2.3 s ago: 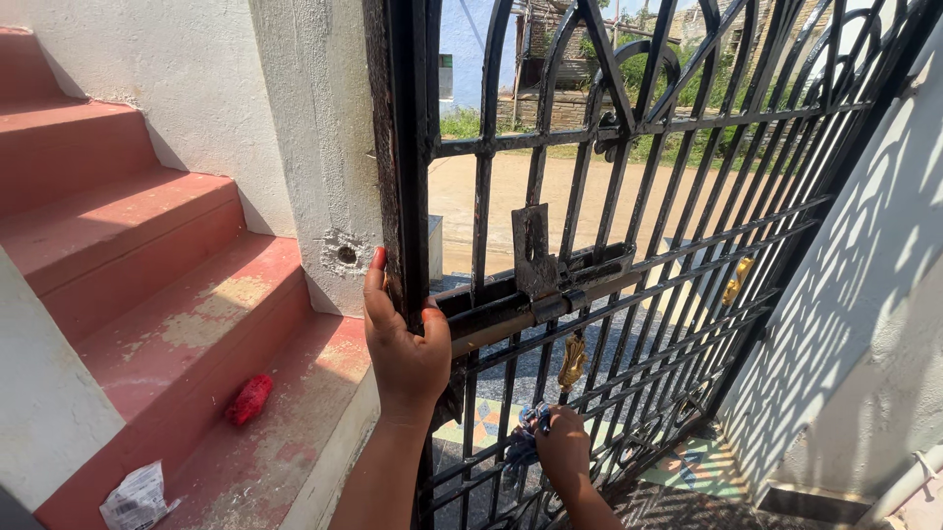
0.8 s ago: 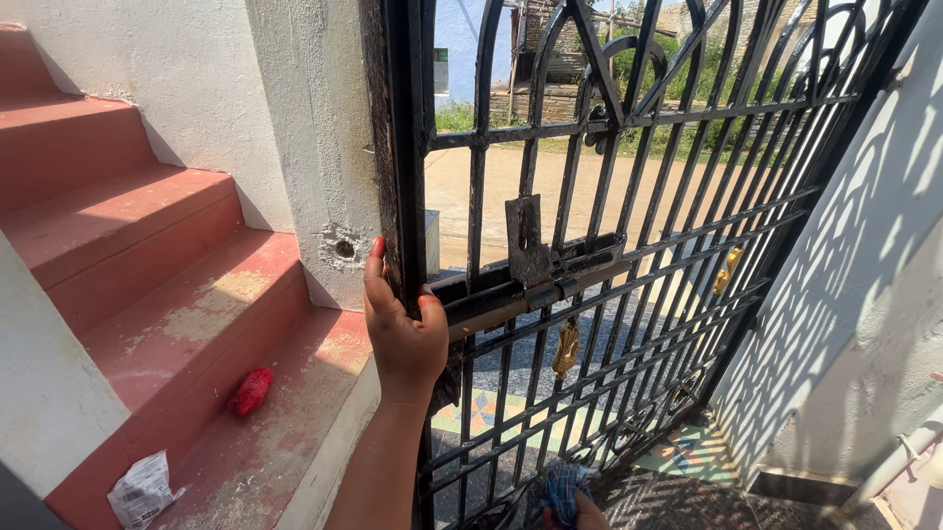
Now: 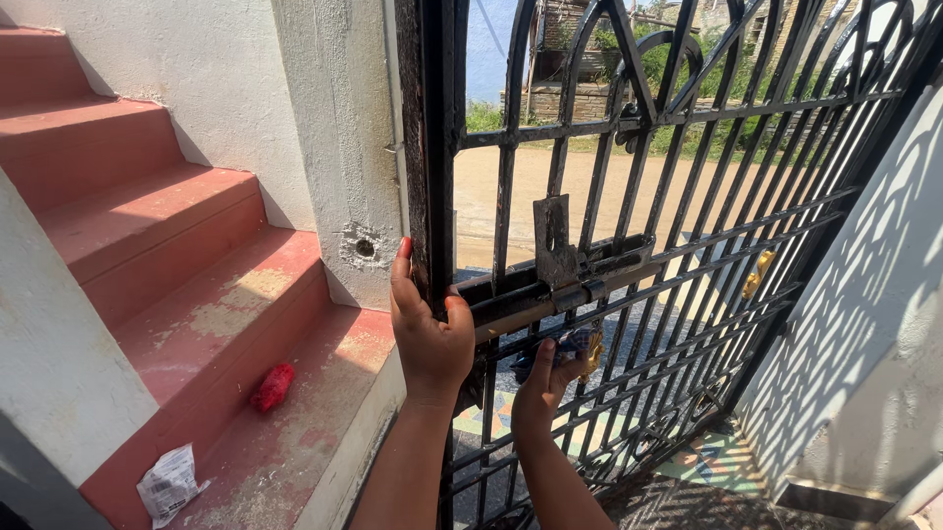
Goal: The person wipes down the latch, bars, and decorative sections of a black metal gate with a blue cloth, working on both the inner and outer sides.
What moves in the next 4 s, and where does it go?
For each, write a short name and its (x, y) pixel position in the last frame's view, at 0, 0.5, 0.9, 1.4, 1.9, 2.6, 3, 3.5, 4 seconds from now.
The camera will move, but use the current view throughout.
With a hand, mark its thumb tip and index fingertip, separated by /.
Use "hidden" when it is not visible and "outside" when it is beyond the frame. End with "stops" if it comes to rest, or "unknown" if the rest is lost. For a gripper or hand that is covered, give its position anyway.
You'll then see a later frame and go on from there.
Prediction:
blue checked cloth: (551, 355) (526, 416) (544, 353) (534, 417) (490, 412) (488, 402) (511, 443) (461, 445) (456, 465)
black metal gate: (651, 258) (645, 254) (645, 257) (648, 260) (637, 261) (628, 263) (630, 264) (619, 261) (618, 265)
left hand: (444, 299)/(405, 242) (440, 296)/(403, 238) (441, 301)/(405, 244) (444, 301)/(407, 246) (440, 304)/(403, 248) (435, 304)/(393, 248) (435, 303)/(394, 248) (428, 302)/(384, 247) (429, 304)/(385, 250)
right hand: (547, 347)/(577, 341) (520, 417)/(527, 421) (548, 351)/(560, 335) (537, 412)/(534, 416) (500, 399)/(485, 398) (497, 392)/(492, 388) (501, 460)/(502, 451) (402, 477)/(413, 448) (456, 493)/(460, 490)

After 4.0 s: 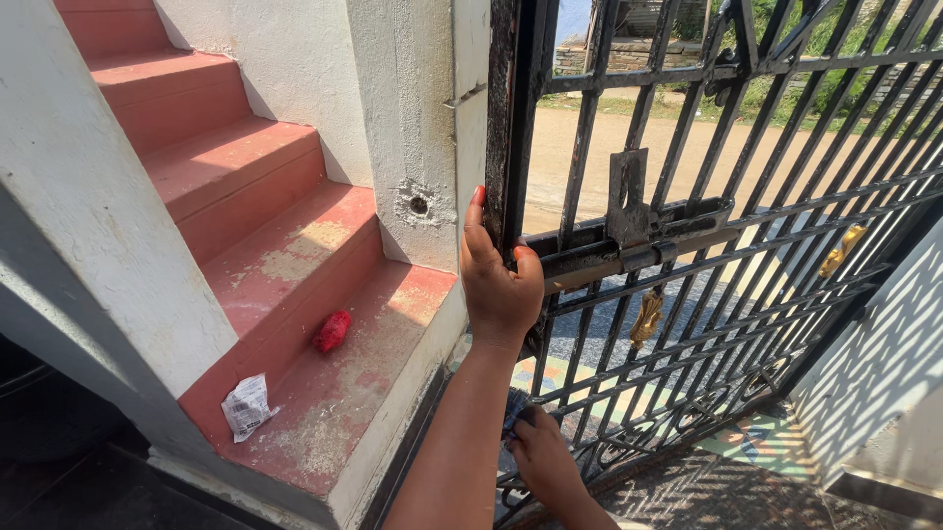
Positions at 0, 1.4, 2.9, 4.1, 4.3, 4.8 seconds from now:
blue checked cloth: (516, 412) (528, 420) (715, 356) (584, 378) (604, 385) (647, 383)
black metal gate: (729, 218) (737, 222) (737, 207) (752, 204) (759, 211) (759, 210)
left hand: (513, 251)/(476, 192) (521, 255)/(483, 196) (487, 246)/(448, 191) (497, 240)/(460, 183) (499, 251)/(459, 194) (492, 256)/(449, 202)
right hand: (515, 437)/(519, 435) (538, 444)/(533, 424) (721, 344)/(727, 360) (607, 409)/(581, 378) (615, 411)/(588, 387) (661, 393)/(658, 377)

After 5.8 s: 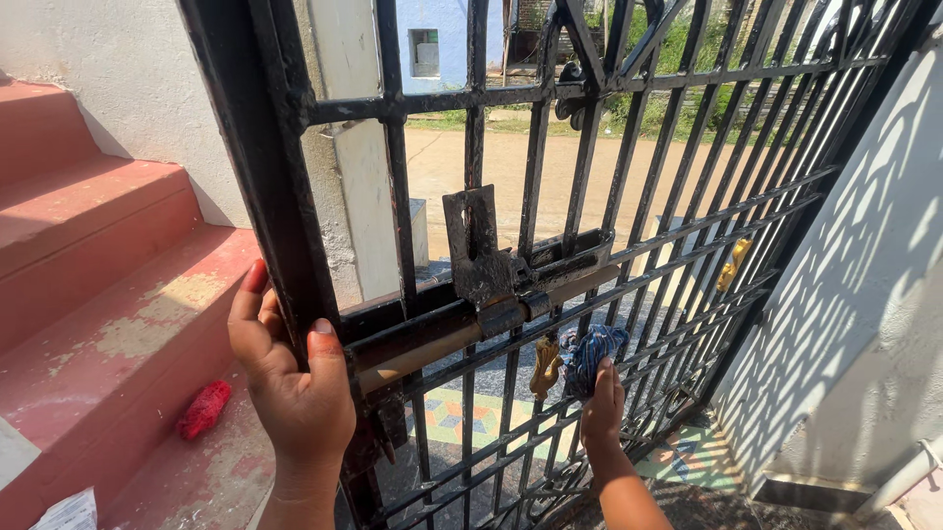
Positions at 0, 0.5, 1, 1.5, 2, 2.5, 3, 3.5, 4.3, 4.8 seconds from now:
blue checked cloth: (592, 356) (586, 340) (602, 386) (598, 344) (613, 386) (608, 327) (599, 376) (642, 300) (555, 413) (425, 509)
left hand: (320, 329)/(260, 267) (321, 327)/(260, 268) (321, 331)/(262, 271) (317, 327)/(258, 264) (314, 322)/(254, 259) (309, 331)/(252, 262) (312, 331)/(255, 263) (315, 326)/(259, 262) (305, 319)/(256, 263) (303, 323)/(246, 251)
right hand: (612, 363)/(601, 352) (582, 352)/(594, 336) (610, 379)/(611, 366) (603, 325)/(601, 325) (621, 378)/(630, 362) (604, 316)/(608, 315) (595, 375)/(603, 366) (641, 290)/(640, 295) (558, 432)/(553, 413) outside/(418, 520)

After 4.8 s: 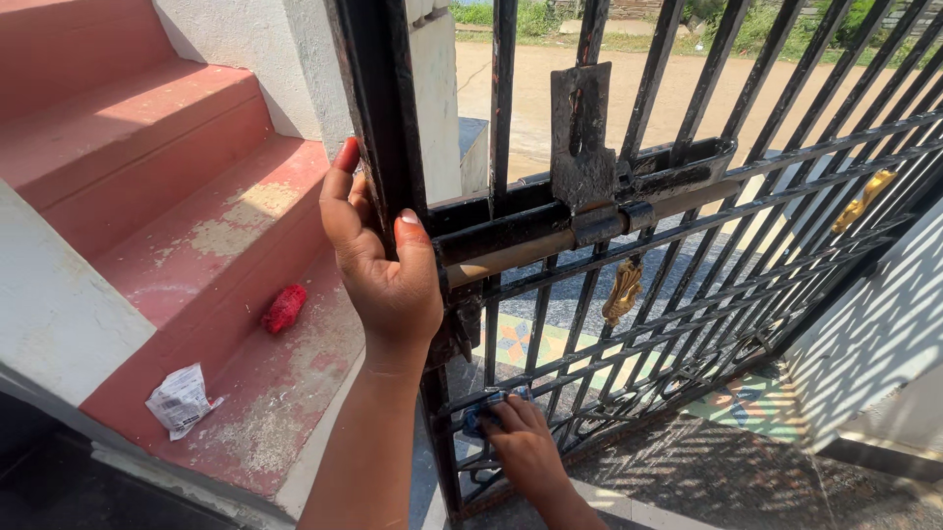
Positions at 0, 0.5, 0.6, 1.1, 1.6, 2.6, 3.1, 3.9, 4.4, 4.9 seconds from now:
blue checked cloth: (489, 412) (505, 410) (516, 407) (481, 430) (579, 378) (624, 363) (566, 418) (506, 433) (514, 416) hidden
black metal gate: (732, 160) (719, 163) (721, 164) (735, 160) (736, 150) (749, 150) (747, 145) (710, 174) (708, 185) (725, 168)
left hand: (402, 223)/(350, 144) (407, 217)/(356, 150) (411, 217)/(359, 149) (419, 217)/(367, 149) (418, 213)/(369, 143) (416, 223)/(360, 153) (422, 221)/(368, 155) (425, 215)/(381, 135) (417, 199)/(379, 138) (512, 375)/(487, 333)
right hand: (497, 435)/(483, 421) (502, 436)/(500, 418) (527, 429)/(518, 413) (491, 455)/(487, 442) (583, 401)/(586, 382) (600, 378)/(620, 362) (549, 428)/(555, 422) (499, 437)/(505, 444) (503, 417)/(510, 412) (504, 392)/(508, 397)

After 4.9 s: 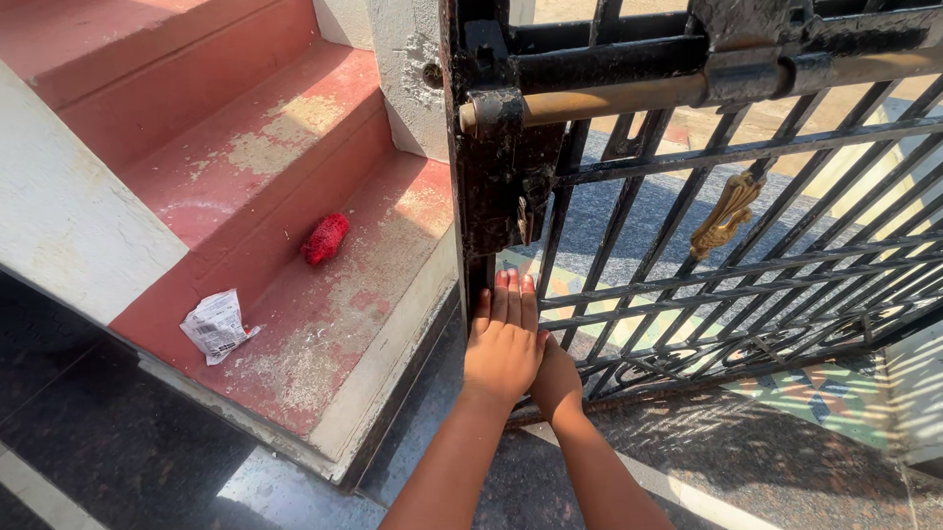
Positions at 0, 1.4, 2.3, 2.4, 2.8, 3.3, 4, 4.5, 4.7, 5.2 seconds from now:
blue checked cloth: hidden (549, 347) (559, 352) (557, 354) (554, 353) (608, 370) (592, 365) (583, 382) (578, 382) (574, 396)
black metal gate: (869, 103) (816, 97) (899, 92) (917, 85) outside outside outside outside outside outside
left hand: (541, 327)/(520, 278) (503, 325)/(503, 298) (513, 340)/(509, 312) (514, 340)/(511, 312) (515, 343)/(515, 317) (510, 348)/(513, 321) (512, 353)/(515, 327) stops
right hand: (528, 343)/(531, 348) (548, 347)/(558, 346) (550, 349)/(562, 344) (551, 357)/(561, 351) (551, 357)/(566, 345) (607, 368)/(631, 359) (588, 352)/(607, 342) (574, 380)/(595, 363) (574, 374)/(591, 365) (572, 398)/(594, 374)

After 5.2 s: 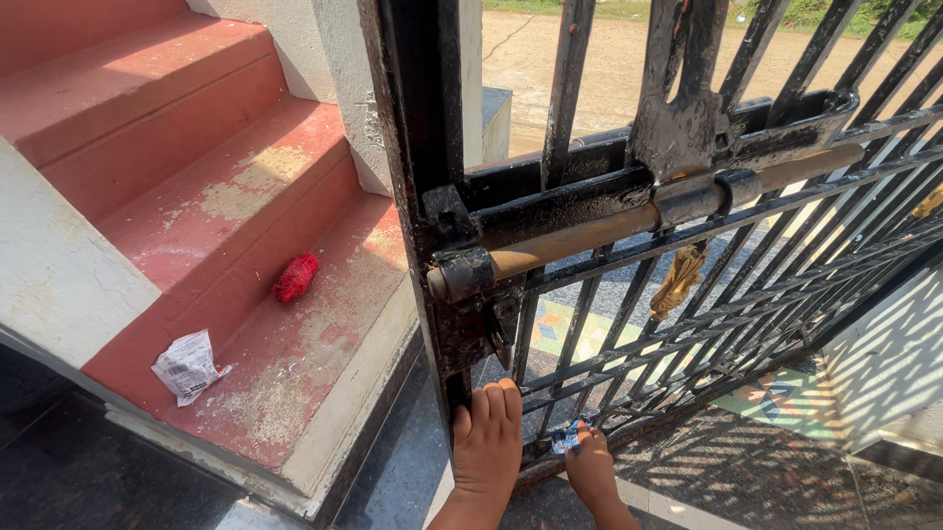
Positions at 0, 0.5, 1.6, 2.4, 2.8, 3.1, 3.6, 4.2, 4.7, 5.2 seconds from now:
blue checked cloth: (567, 439) (617, 388) (601, 422) (655, 373) (764, 297) (794, 298) (788, 291) (725, 51) (870, 198) (828, 212)
black metal gate: (852, 122) (845, 124) (837, 125) (798, 140) (811, 143) (809, 153) (801, 160) outside outside outside
left hand: (499, 413)/(499, 387) (496, 411)/(496, 387) (495, 409)/(495, 385) (495, 412)/(494, 387) (507, 417)/(506, 392) (517, 422)/(512, 393) (523, 432)/(516, 392) (563, 201)/(419, 89) (546, 122)/(493, 90) (538, 110)/(504, 106)
right hand: (566, 441)/(583, 414) (626, 372)/(626, 366) (602, 428)/(611, 417) (669, 376)/(679, 368) (789, 320)/(811, 284) (825, 321)/(844, 282) (826, 317)/(848, 275) (727, 149)/(699, 126) (821, 317)/(803, 265) (823, 109)/(787, 154)

